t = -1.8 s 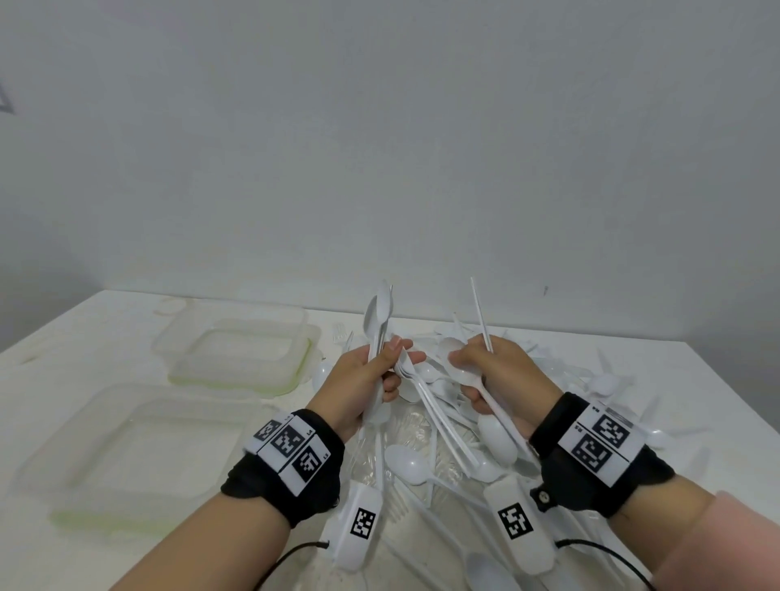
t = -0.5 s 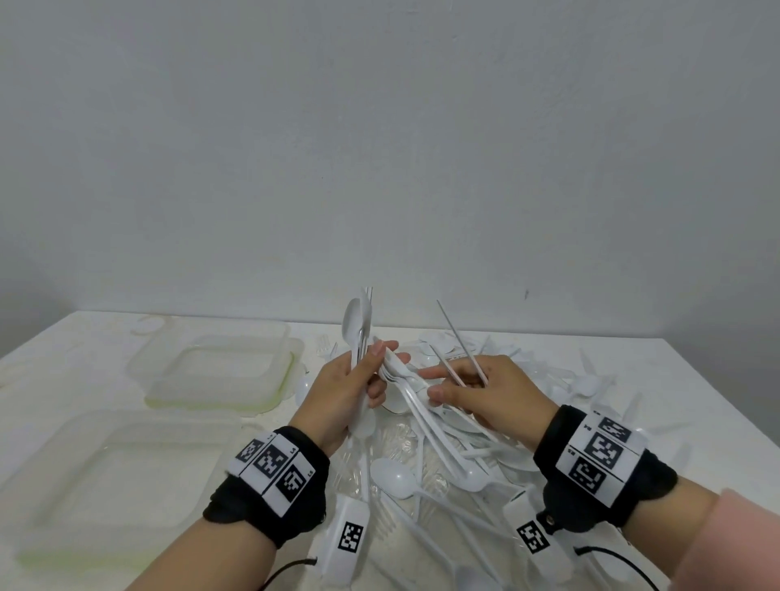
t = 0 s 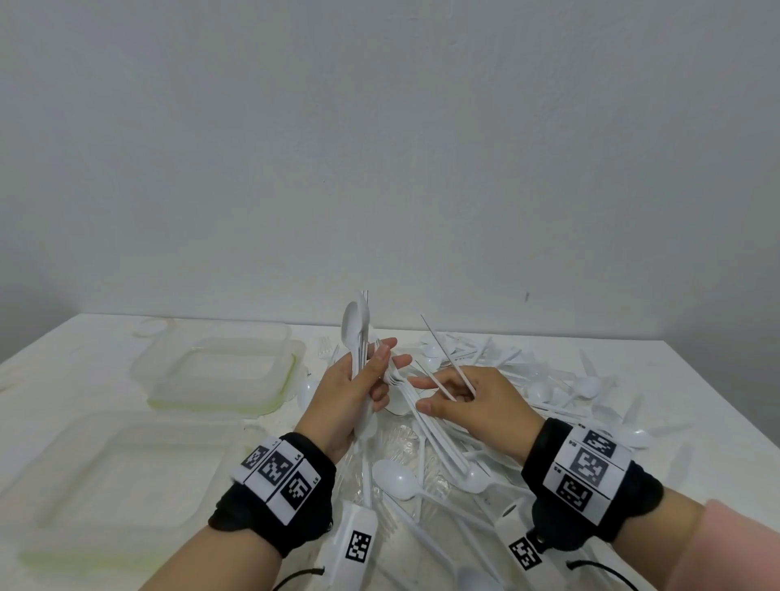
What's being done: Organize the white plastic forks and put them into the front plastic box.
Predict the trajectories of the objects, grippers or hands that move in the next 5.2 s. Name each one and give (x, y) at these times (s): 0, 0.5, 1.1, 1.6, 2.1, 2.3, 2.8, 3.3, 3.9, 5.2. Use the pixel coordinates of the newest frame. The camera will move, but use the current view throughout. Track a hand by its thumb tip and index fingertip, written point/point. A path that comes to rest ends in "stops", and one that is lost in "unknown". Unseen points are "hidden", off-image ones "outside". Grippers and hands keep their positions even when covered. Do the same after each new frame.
stack of white plastic spoons: (424, 424) (414, 419) (425, 436) (437, 429) (444, 339) (441, 327) (437, 329) (429, 349) (426, 408) (481, 370)
white plastic spoon: (463, 378) (468, 377) (482, 343) (454, 379) (482, 342) (477, 330) (479, 334) (464, 354) (453, 375) (500, 341)
left hand: (387, 345)/(398, 342) (385, 352)/(392, 349) (403, 370)/(412, 367) (391, 361)/(403, 362) (367, 351)/(388, 365) (396, 360)/(407, 387) (378, 367)/(391, 397) (398, 386)/(390, 415) (400, 369)/(415, 377) (405, 389)/(418, 427)
right hand: (417, 403)/(411, 379) (434, 372)/(417, 376) (437, 336)/(438, 343) (403, 399)/(397, 375) (434, 338)/(428, 322) (419, 334)/(424, 311) (436, 351)/(431, 328) (421, 369)/(418, 346) (408, 379)/(396, 372) (456, 354)/(449, 346)

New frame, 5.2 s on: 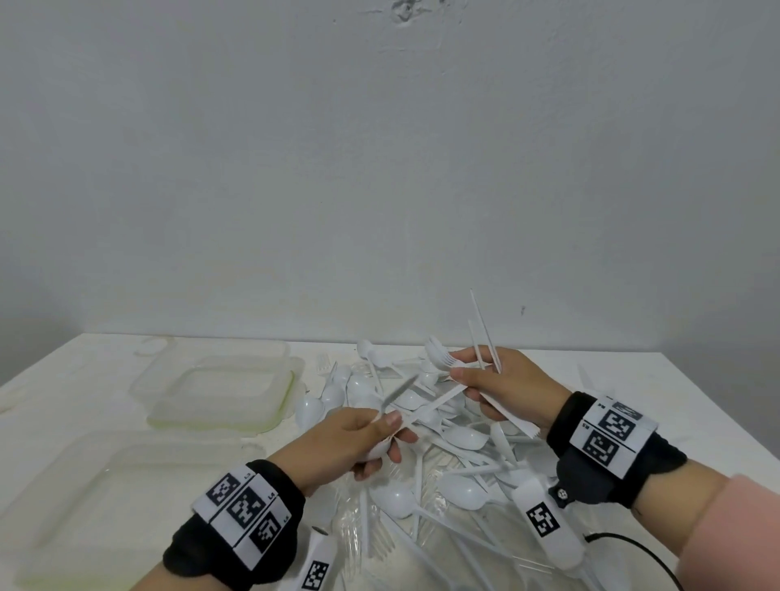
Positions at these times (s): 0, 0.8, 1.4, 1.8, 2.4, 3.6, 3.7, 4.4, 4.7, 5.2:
stack of white plastic spoons: (475, 385) (482, 410) (454, 440) (441, 408) (425, 394) (421, 422) (422, 422) (408, 450) (398, 451) (410, 426)
white plastic spoon: (494, 356) (501, 386) (464, 396) (476, 398) (459, 388) (450, 414) (451, 413) (486, 377) (492, 364) (503, 372)
left hand: (400, 405)/(413, 443) (369, 380)/(369, 394) (407, 396)/(391, 417) (373, 357)/(404, 395) (377, 384)/(383, 367) (404, 391)/(414, 397) (406, 388)/(417, 399) (387, 389)/(399, 396) (376, 390)/(390, 397) (374, 372)/(390, 367)
right hand: (450, 369)/(443, 361) (457, 391)/(454, 383) (418, 425)/(403, 394) (436, 420)/(421, 389) (420, 404)/(408, 375) (418, 445)/(397, 399) (418, 445)/(397, 401) (453, 343)/(439, 379) (467, 332)/(444, 365) (463, 346)/(447, 364)

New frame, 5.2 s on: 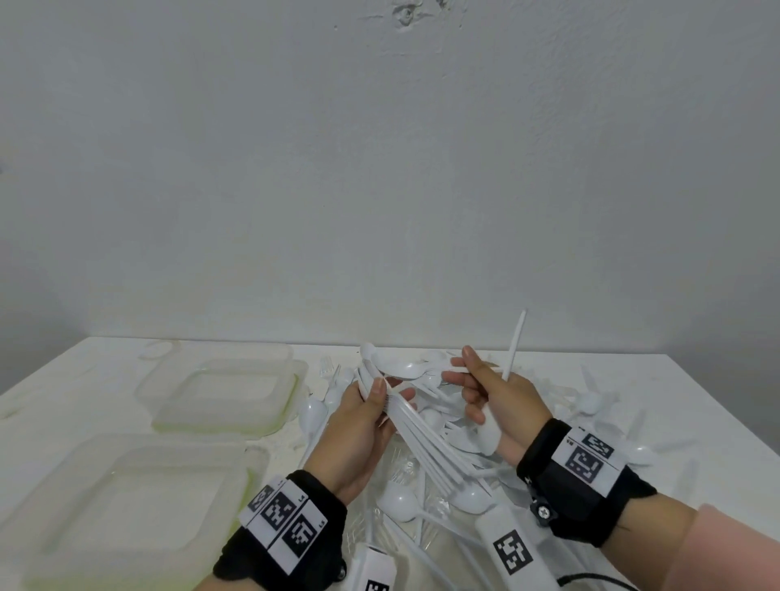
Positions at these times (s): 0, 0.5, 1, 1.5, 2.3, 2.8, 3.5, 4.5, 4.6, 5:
stack of white plastic spoons: (412, 429) (418, 424) (394, 414) (385, 426) (410, 437) (383, 432) (378, 428) (381, 422) (381, 423) (372, 421)
white plastic spoon: (506, 375) (484, 395) (465, 409) (455, 382) (446, 377) (410, 382) (380, 408) hidden hidden hidden
left hand: (376, 376)/(393, 370) (371, 366)/(394, 365) (347, 358)/(369, 359) (347, 366)/(361, 362) (378, 362)/(385, 368) (355, 385)/(366, 378) (344, 376)/(361, 369) (341, 364)/(360, 365) (337, 366)/(353, 360) (318, 370)/(327, 363)
right hand: (465, 349)/(450, 367) (431, 379)/(432, 399) (416, 422)/(404, 387) (443, 370)/(429, 390) (442, 364)/(429, 369) (445, 380)/(444, 365) (411, 429)/(385, 403) (405, 439)/(374, 394) (407, 440)/(376, 396) (395, 452)/(380, 400)

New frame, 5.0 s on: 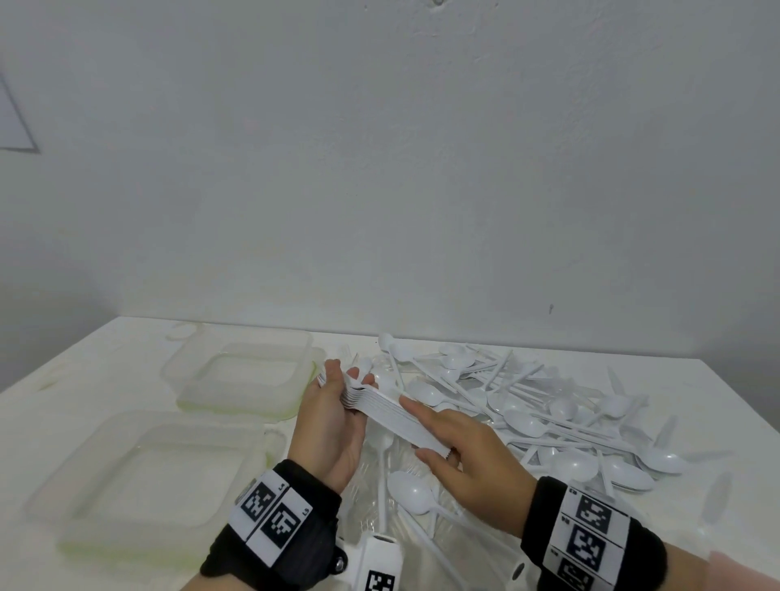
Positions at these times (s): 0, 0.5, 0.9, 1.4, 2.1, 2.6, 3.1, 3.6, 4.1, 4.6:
stack of white plastic spoons: (390, 412) (388, 412) (384, 409) (389, 406) (387, 412) (359, 417) (270, 443) (118, 450) (113, 483) (125, 503)
left hand: (337, 358)/(346, 352) (336, 366)/(346, 353) (327, 365)/(335, 354) (335, 369)/(343, 370) (333, 390)/(335, 388) (299, 422)/(294, 407) (190, 470)/(190, 443) (12, 470)/(54, 438) (40, 494)/(93, 454) (70, 509)/(98, 480)
right hand: (412, 444)/(399, 392) (421, 437)/(405, 401) (430, 434)/(414, 392) (444, 427)/(427, 392) (445, 437)/(429, 405) (425, 438)/(405, 408) (346, 452)/(320, 424) (193, 461)/(176, 443) (146, 507)/(169, 489) (146, 519)/(175, 501)

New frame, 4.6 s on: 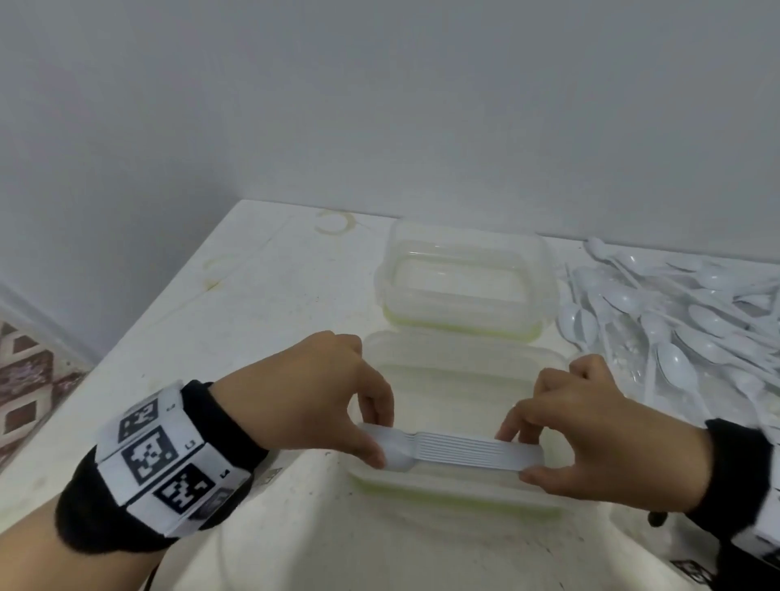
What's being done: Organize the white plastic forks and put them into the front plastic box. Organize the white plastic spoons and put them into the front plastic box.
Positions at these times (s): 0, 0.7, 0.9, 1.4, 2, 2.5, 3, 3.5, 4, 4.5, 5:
small bunch of white plastic spoons: hidden hidden hidden hidden hidden hidden (561, 328) (561, 328) (566, 321) (567, 313) (574, 314)
left hand: (398, 457)/(402, 420) (409, 449)/(418, 425) (410, 442)/(427, 418) (395, 424)/(404, 429) (411, 415)/(416, 409) (541, 445)/(490, 407) outside (633, 347)/(591, 314) (603, 358)/(565, 321) (583, 349)/(595, 349) (633, 321)/(573, 342)
right hand: (523, 483)/(491, 446) (520, 490)/(485, 448) (495, 477)/(471, 442) (482, 472)/(461, 442) (490, 446)/(475, 428) (735, 386)/(732, 403) outside outside outside outside outside

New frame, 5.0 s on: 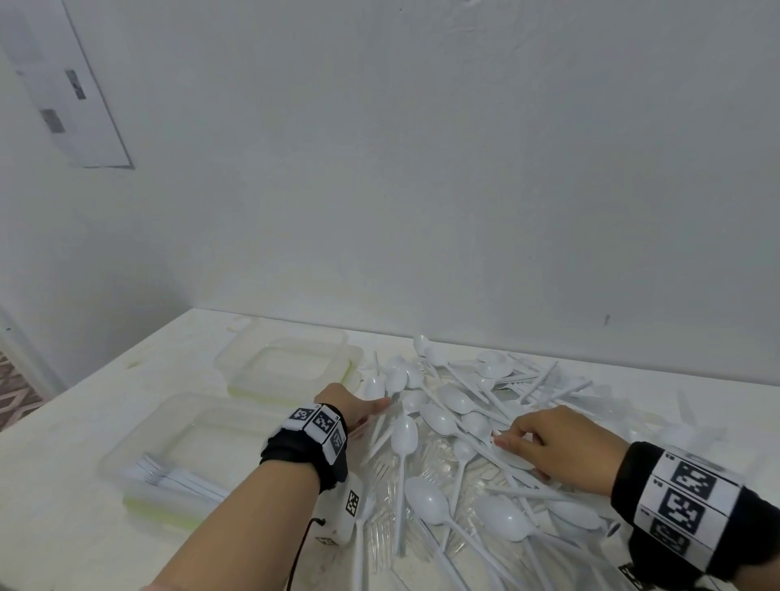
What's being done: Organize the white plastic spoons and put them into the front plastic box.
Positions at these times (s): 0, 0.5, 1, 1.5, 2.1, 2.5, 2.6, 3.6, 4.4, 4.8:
small bunch of white plastic spoons: (373, 395) (379, 388) (372, 354) (385, 367) (388, 365) (398, 370) (402, 371) (428, 375) (419, 390) (425, 392)
few white plastic spoons: hidden hidden (469, 410) (460, 406) (519, 387) (570, 415) (570, 418) (613, 397) (530, 438) (548, 434)
left hand: (392, 398)/(360, 417) (375, 400)/(372, 410) (374, 359)/(378, 369) (381, 380)/(399, 378) (383, 379)/(399, 378) (402, 381)/(413, 387) (407, 381)/(417, 387) (435, 385)/(446, 387) (427, 399)/(437, 402) (433, 404)/(444, 406)
right hand: (492, 431)/(509, 452) (494, 434)/(511, 455) (493, 417)/(496, 424) (455, 440)/(460, 428) (532, 393)/(535, 395) (572, 445)/(584, 436) (570, 458)/(578, 442) (611, 410)/(632, 428) (539, 472)/(537, 459) (553, 456)/(586, 454)

